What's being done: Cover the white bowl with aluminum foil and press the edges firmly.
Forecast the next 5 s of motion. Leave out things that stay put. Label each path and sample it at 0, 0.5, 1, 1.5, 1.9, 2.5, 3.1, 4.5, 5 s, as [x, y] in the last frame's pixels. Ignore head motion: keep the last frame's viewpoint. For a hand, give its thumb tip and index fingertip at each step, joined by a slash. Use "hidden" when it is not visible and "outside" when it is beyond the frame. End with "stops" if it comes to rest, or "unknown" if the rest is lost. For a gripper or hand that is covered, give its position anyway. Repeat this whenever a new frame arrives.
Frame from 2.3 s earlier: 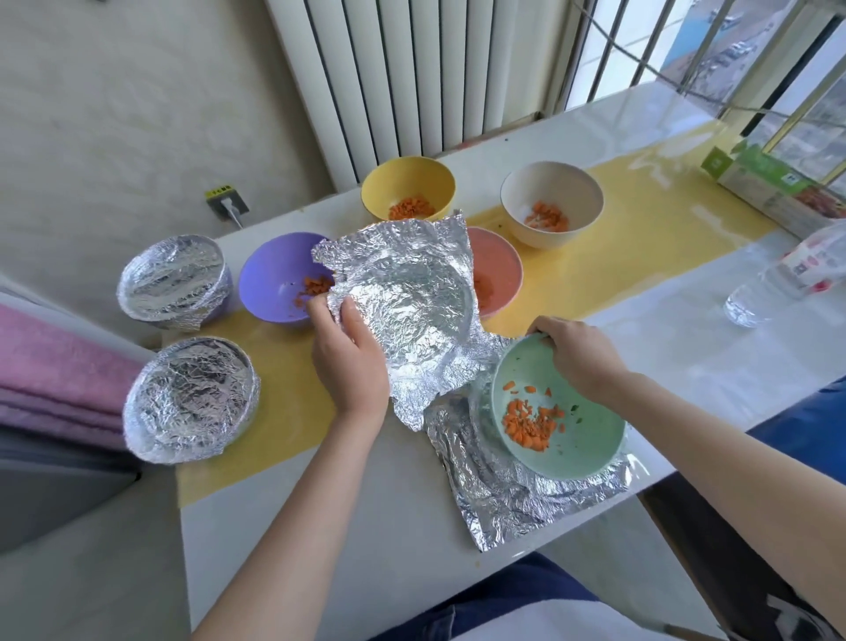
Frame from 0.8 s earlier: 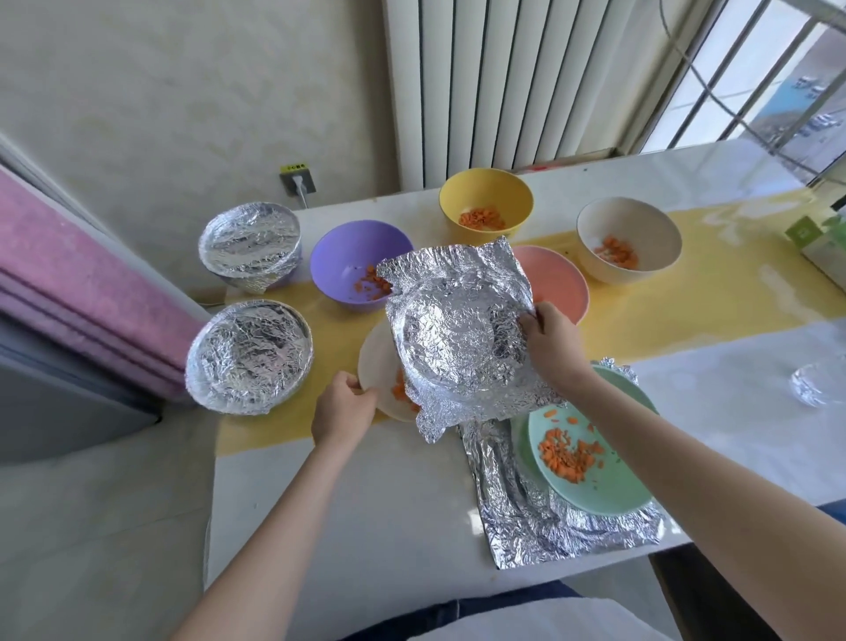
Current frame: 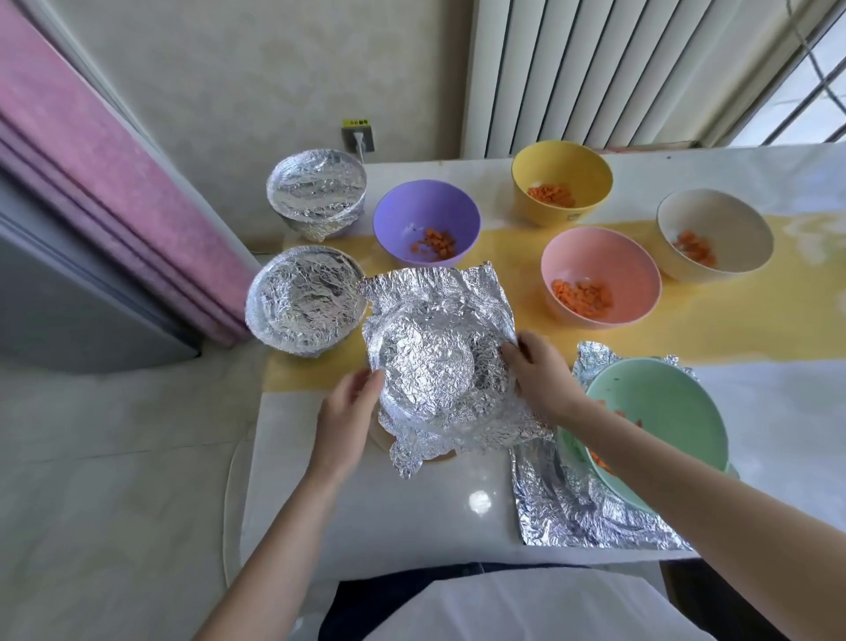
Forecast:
aluminum foil sheet: [439, 359] [433, 369] [430, 381] [426, 387] [426, 386] [420, 390] [426, 397] [418, 345] [422, 376]
left hand: [384, 371]/[383, 391] [370, 387]/[362, 398] [368, 400]/[363, 416] [373, 390]/[361, 369] [401, 406]/[400, 367] [400, 412]/[392, 376] [410, 356]/[401, 312] [369, 312]/[360, 311] [365, 353]/[345, 379]
right hand: [501, 342]/[511, 362] [492, 359]/[508, 366] [489, 369]/[499, 382] [475, 364]/[489, 363] [474, 365]/[502, 321] [430, 381]/[429, 331] [431, 365]/[434, 334] [470, 326]/[490, 355] [486, 341]/[495, 365]

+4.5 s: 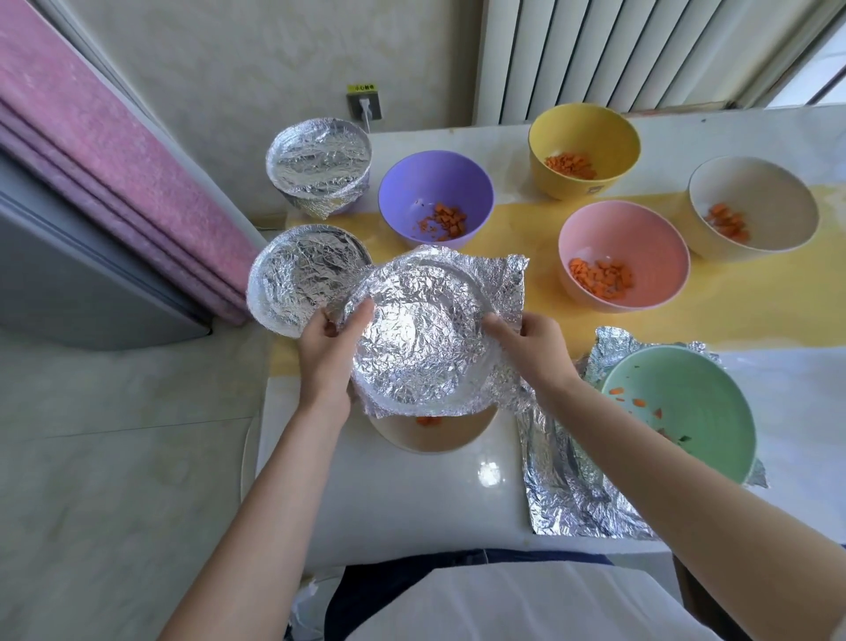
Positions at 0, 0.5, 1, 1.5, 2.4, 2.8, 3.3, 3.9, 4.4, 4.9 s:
aluminum foil sheet: [426, 333] [431, 364] [430, 377] [430, 381] [432, 378] [429, 378] [431, 380] [435, 383] [435, 386] [432, 394]
white bowl: [431, 420] [431, 420] [431, 420] [431, 420] [431, 420] [431, 420] [422, 385] [422, 379] [424, 369] [426, 385]
left hand: [374, 299]/[364, 297] [371, 341]/[350, 368] [361, 359]/[340, 394] [359, 359]/[350, 391] [434, 373]/[427, 339] [406, 362]/[396, 323] [366, 351]/[377, 327] [405, 344]/[421, 313] [395, 323]/[415, 303] [364, 375]/[364, 378]
right hand: [482, 312]/[503, 343] [498, 328]/[508, 353] [502, 334]/[505, 353] [504, 340]/[516, 343] [450, 368]/[452, 324] [449, 369]/[453, 313] [467, 340]/[465, 310] [459, 342]/[432, 309] [453, 316]/[440, 311] [461, 334]/[453, 309]

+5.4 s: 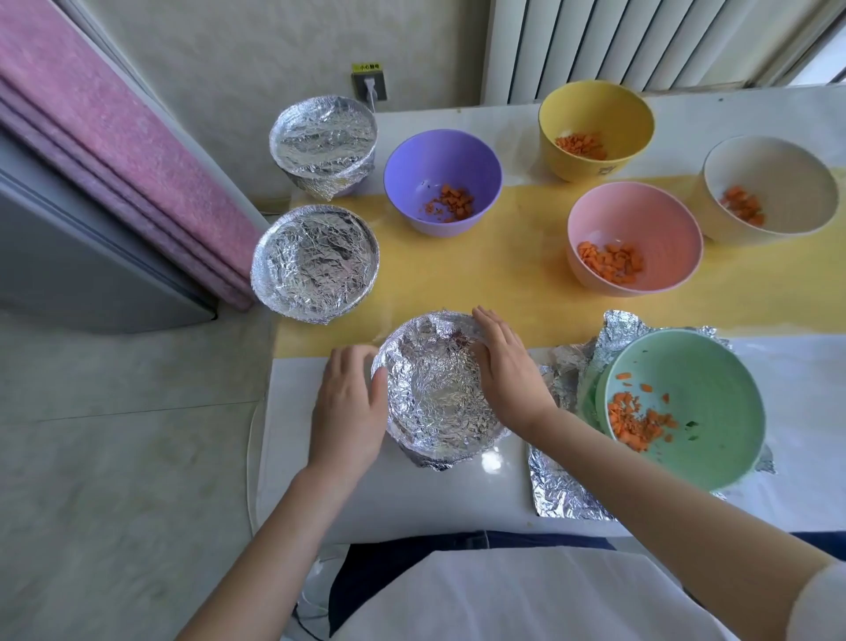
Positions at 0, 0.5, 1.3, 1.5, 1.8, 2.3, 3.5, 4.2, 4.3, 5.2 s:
aluminum foil sheet: [439, 386] [442, 387] [474, 425] [477, 426] [478, 425] [479, 429] [481, 433] [481, 438] [481, 438] [487, 448]
white bowl: [439, 389] [442, 390] [475, 428] [477, 429] [478, 428] [479, 432] [482, 436] [481, 441] [481, 441] [487, 451]
left hand: [380, 366]/[376, 357] [383, 356]/[387, 332] [418, 366]/[425, 346] [409, 374]/[421, 359] [410, 373]/[422, 360] [411, 375]/[415, 382] [413, 379]/[418, 382] [411, 385]/[412, 369] [409, 384]/[417, 367] [418, 381]/[421, 382]
right hand: [475, 341]/[475, 307] [472, 341]/[475, 309] [466, 353]/[458, 329] [469, 346]/[461, 338] [470, 344]/[462, 340] [451, 349]/[428, 349] [457, 350]/[450, 350] [459, 353]/[448, 350] [462, 353]/[450, 351] [461, 361]/[429, 354]

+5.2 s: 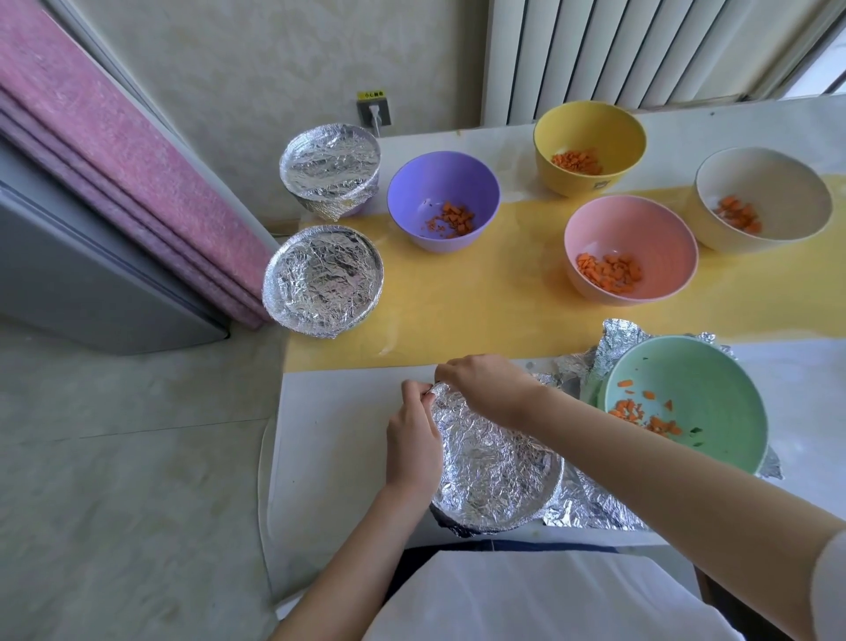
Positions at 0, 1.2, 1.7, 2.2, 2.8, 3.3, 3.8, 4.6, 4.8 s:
left hand: [422, 391]/[425, 392] [425, 387]/[437, 368] [428, 393]/[441, 371] [433, 388]/[433, 379] [428, 411]/[428, 374] [439, 387]/[448, 373] [448, 388]/[442, 375] [440, 400]/[436, 377] [435, 391]/[441, 381]
right hand: [464, 371]/[433, 365] [471, 367]/[470, 371] [485, 371]/[462, 369] [479, 373]/[453, 371] [470, 370]/[460, 365] [485, 375]/[469, 370] [474, 373]/[460, 373] [464, 369]/[458, 368] [486, 369]/[460, 367]

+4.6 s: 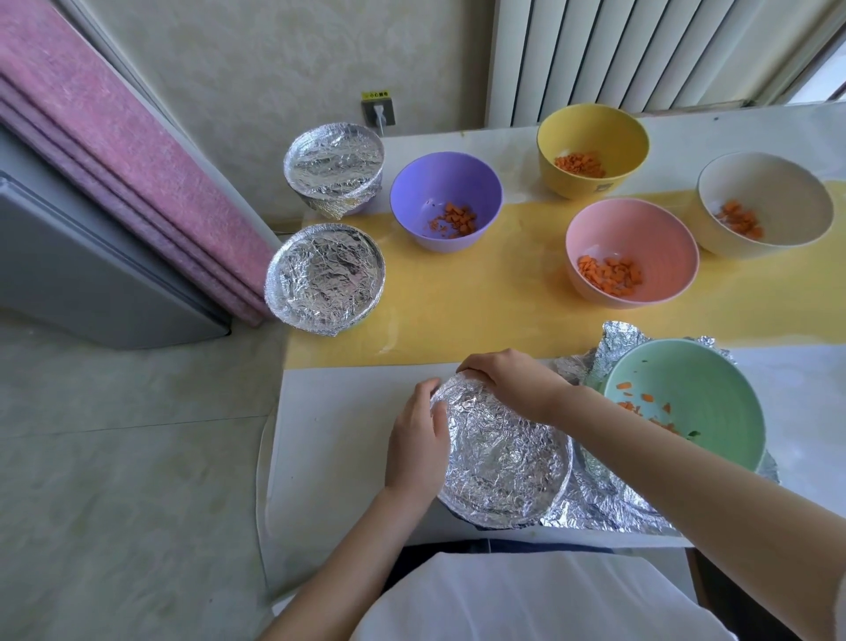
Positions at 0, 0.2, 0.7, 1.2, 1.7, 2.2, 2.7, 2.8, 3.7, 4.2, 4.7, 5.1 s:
left hand: [440, 399]/[436, 376] [434, 390]/[441, 380] [438, 393]/[437, 399] [438, 393]/[435, 399] [426, 404]/[428, 400] [427, 387]/[431, 372] [429, 388]/[435, 375] [429, 389]/[437, 374] [426, 398]/[425, 391] [428, 391]/[427, 383] [415, 407]/[415, 380] [430, 376]/[442, 367]
right hand: [463, 369]/[458, 367] [486, 369]/[460, 367] [483, 367]/[452, 363] [466, 375]/[440, 367] [467, 367]/[457, 357] [472, 359]/[472, 366] [483, 365]/[452, 363] [481, 365]/[452, 361] [463, 374]/[434, 375] [459, 369]/[436, 373] [475, 365]/[464, 357] [468, 359]/[461, 363]

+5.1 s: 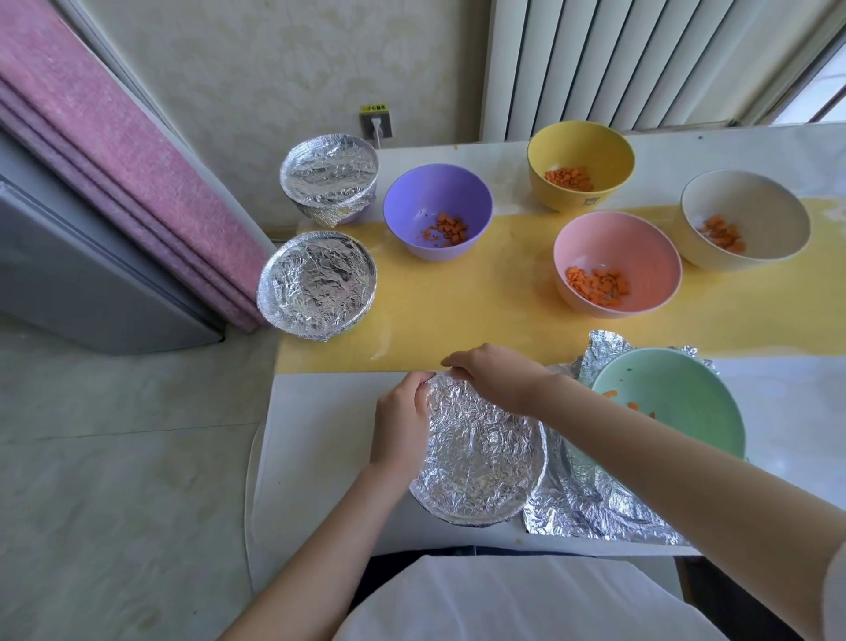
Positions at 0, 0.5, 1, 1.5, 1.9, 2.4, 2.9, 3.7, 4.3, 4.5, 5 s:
left hand: [419, 382]/[431, 373] [420, 381]/[431, 374] [413, 402]/[421, 379] [437, 378]/[445, 388] [434, 377]/[437, 372] [437, 377]/[440, 380] [415, 399]/[423, 402] [419, 398]/[424, 401] [428, 385]/[436, 384] stops
right hand: [456, 366]/[450, 370] [459, 365]/[440, 364] [467, 371]/[459, 366] [468, 369]/[455, 373] [459, 361]/[450, 361] [465, 364]/[469, 379] [450, 378]/[447, 392] [461, 375]/[442, 373] [481, 369]/[466, 369] [476, 370]/[447, 366] [470, 369]/[445, 370]

